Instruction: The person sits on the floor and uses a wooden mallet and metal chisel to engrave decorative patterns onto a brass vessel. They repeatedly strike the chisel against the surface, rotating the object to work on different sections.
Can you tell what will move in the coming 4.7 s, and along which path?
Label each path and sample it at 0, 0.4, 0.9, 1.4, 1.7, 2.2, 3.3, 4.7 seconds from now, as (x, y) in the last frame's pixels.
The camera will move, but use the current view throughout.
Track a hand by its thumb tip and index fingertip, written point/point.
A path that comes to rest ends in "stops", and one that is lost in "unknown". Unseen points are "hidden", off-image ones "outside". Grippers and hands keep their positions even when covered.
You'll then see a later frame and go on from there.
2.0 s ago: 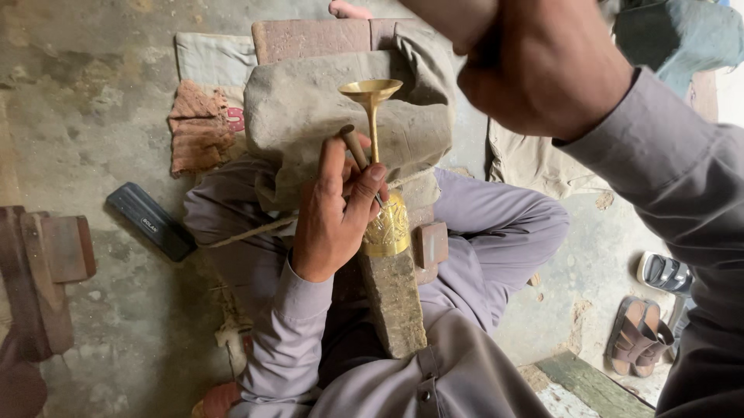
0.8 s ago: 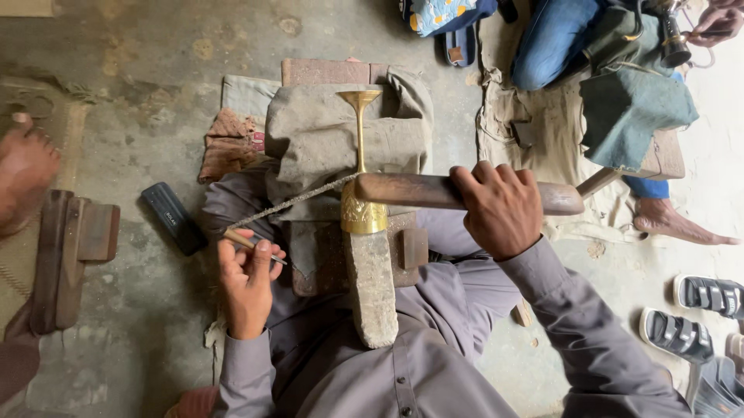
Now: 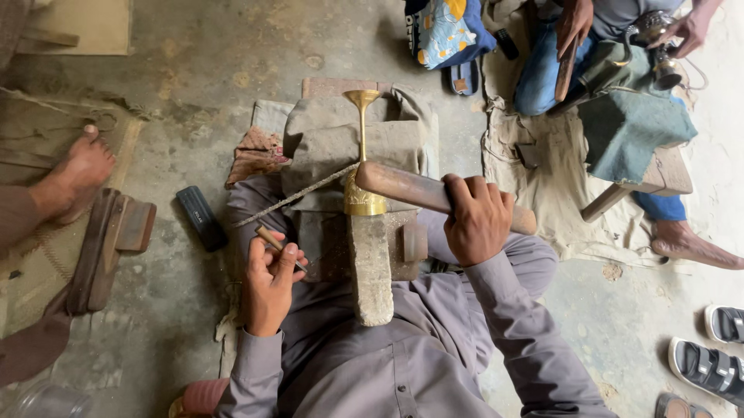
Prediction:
wooden mallet stick: (445, 196) (465, 195) (482, 244) (482, 260) (484, 172) (476, 94) (449, 108) (419, 88)
small metal chisel: (280, 247) (280, 250) (298, 212) (362, 157) (366, 154) (371, 156) (372, 156) (342, 159)
left hand: (292, 245)/(284, 239) (292, 247)/(284, 242) (317, 220)/(306, 207) (375, 170)/(372, 150) (373, 169)/(372, 153) (379, 171)/(377, 157) (381, 169)/(379, 159) (358, 160)/(349, 161)
right hand: (460, 197)/(446, 178) (475, 200)/(464, 173) (463, 268)/(482, 254) (463, 260)/(477, 251) (459, 202)/(471, 180) (443, 140)/(453, 108) (456, 146)/(454, 124) (453, 112)/(443, 76)

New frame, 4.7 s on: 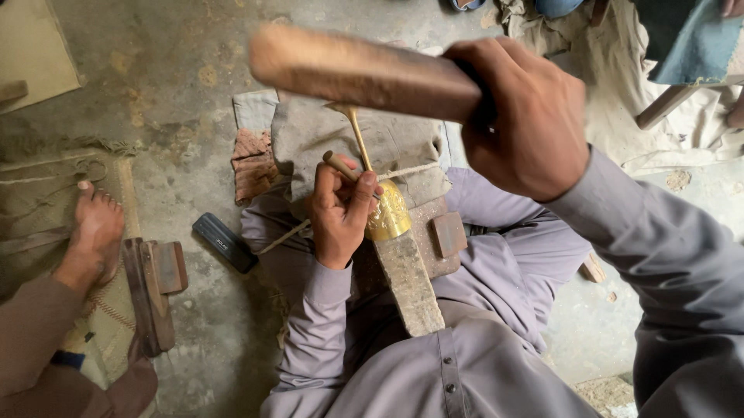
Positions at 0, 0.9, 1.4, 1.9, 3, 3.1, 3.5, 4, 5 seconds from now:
wooden mallet stick: (424, 86) (522, 165) (538, 125) (550, 141) (569, 112) (503, 163) (551, 132) (530, 147) (533, 75)
small metal chisel: (350, 174) (363, 165) (393, 163) (407, 173) (403, 170) (406, 177) (399, 172) (394, 178) (383, 163)
left hand: (368, 174)/(359, 172) (380, 177)/(361, 159) (406, 181)/(389, 147) (401, 187)/(406, 159) (404, 190)/(401, 161) (404, 195)/(405, 164) (402, 195)/(397, 162) (395, 189)/(390, 162) (395, 184)/(382, 154)
right hand: (475, 107)/(453, 66) (514, 190)/(524, 145) (533, 151)/(536, 109) (541, 164)/(538, 128) (534, 158)/(534, 128) (525, 170)/(521, 142) (530, 161)/(542, 121) (547, 154)/(528, 118) (519, 123)/(506, 90)

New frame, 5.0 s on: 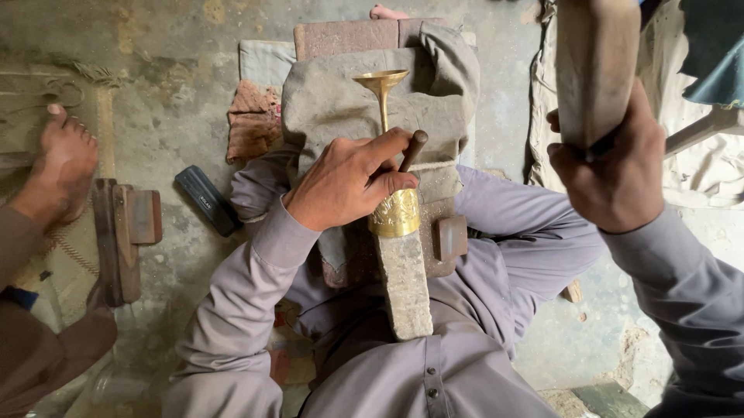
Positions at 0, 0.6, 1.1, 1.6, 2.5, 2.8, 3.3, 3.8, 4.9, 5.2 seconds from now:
wooden mallet stick: (596, 87) (585, 131) (549, 71) (509, 71) (530, 87) (501, 116) (543, 91) (506, 132) (548, 132) (559, 107)
small metal chisel: (408, 158) (412, 158) (399, 140) (403, 140) (419, 141) (431, 147) (427, 140) (439, 152) (395, 127) (391, 138)
left hand: (418, 184)/(408, 147) (421, 180)/(405, 144) (419, 160)/(390, 143) (421, 159)/(398, 138) (436, 161)/(408, 142) (437, 174)/(428, 138) (440, 164)/(419, 138) (443, 177)/(430, 140) (414, 150)/(395, 134) (402, 162)/(387, 144)
right hand: (565, 138)/(562, 98) (573, 133)/(569, 101) (524, 113)/(545, 79) (513, 111)/(511, 86) (512, 128)/(518, 94) (516, 141)/(516, 112) (524, 129)/(531, 107) (535, 152)/(533, 128) (547, 165)/(558, 128) (570, 148)/(573, 78)

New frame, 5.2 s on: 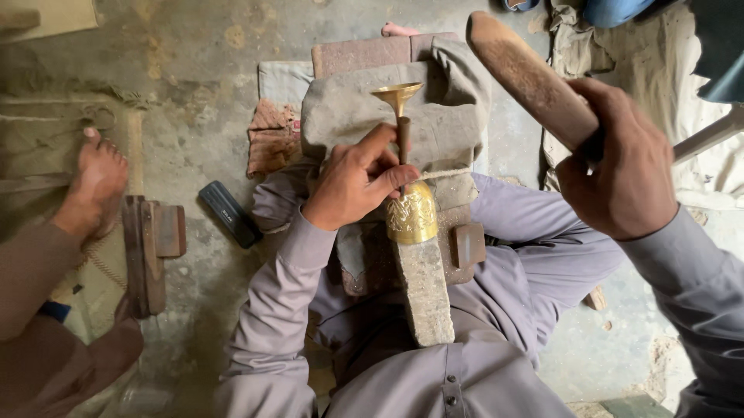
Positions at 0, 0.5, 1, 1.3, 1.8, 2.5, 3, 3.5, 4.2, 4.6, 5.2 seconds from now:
wooden mallet stick: (564, 114) (591, 91) (599, 86) (585, 130) (577, 98) (610, 86) (600, 174) (511, 263) (499, 271) (489, 278) (489, 278)
small metal chisel: (403, 147) (416, 159) (416, 152) (425, 162) (419, 152) (419, 154) (404, 156) (322, 249) (340, 173) (319, 215) (337, 208)
brass goblet: (408, 187) (408, 187) (408, 187) (408, 187) (408, 187) (408, 187) (408, 187) (408, 187) (369, 148) (387, 159) (387, 159)
left hand: (415, 170)/(399, 153) (425, 185)/(415, 154) (426, 181)/(416, 154) (431, 187)/(421, 158) (427, 180)/(420, 147) (427, 183)/(422, 151) (410, 177)/(404, 161) (336, 246)/(328, 238) (353, 181)/(349, 172) (335, 219)/(332, 212) (356, 212)/(345, 202)
right hand: (577, 152)/(577, 86) (593, 141)/(579, 89) (577, 145)/(579, 84) (599, 139)/(587, 91) (590, 132)/(598, 80) (573, 134)/(603, 83) (611, 186)/(596, 160) (517, 264)/(525, 250) (362, 204)/(403, 154) (486, 202)/(484, 196) (444, 209)/(444, 194)

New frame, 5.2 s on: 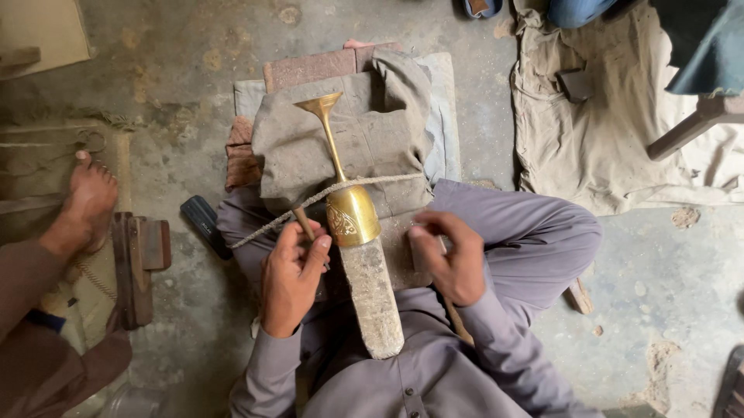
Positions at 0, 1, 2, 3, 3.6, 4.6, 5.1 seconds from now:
small metal chisel: (310, 235) (291, 233) (459, 292) (474, 279) (453, 275) (455, 308) (457, 302)
left hand: (327, 238)/(319, 228) (317, 238)/(300, 220) (454, 295)/(460, 279) (428, 293)/(420, 271) (339, 292)/(336, 281) (428, 322)/(426, 290) (434, 328)/(425, 293)
right hand: (416, 234)/(418, 219) (462, 261)/(472, 254) (454, 314)/(450, 297) (465, 283)/(471, 268) (425, 298)/(457, 265) (458, 330)/(453, 304) (464, 320)/(458, 299)

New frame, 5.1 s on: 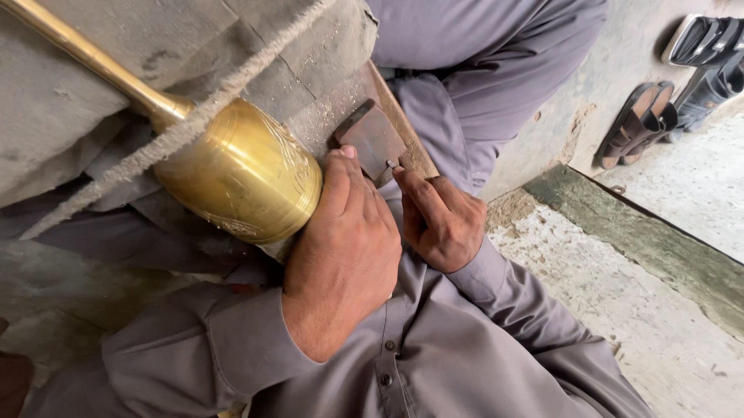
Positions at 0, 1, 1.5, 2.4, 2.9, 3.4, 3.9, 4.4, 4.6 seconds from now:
small metal chisel: (398, 173) (396, 175) (387, 155) (391, 183) (379, 150) (387, 162) (398, 180) (390, 148) (398, 168)
right hand: (411, 192)/(402, 171) (406, 180)/(398, 172) (404, 172)/(397, 166) (400, 174)/(390, 168) (399, 170)/(389, 164) (403, 171)/(394, 167) (410, 170)/(398, 165) stops

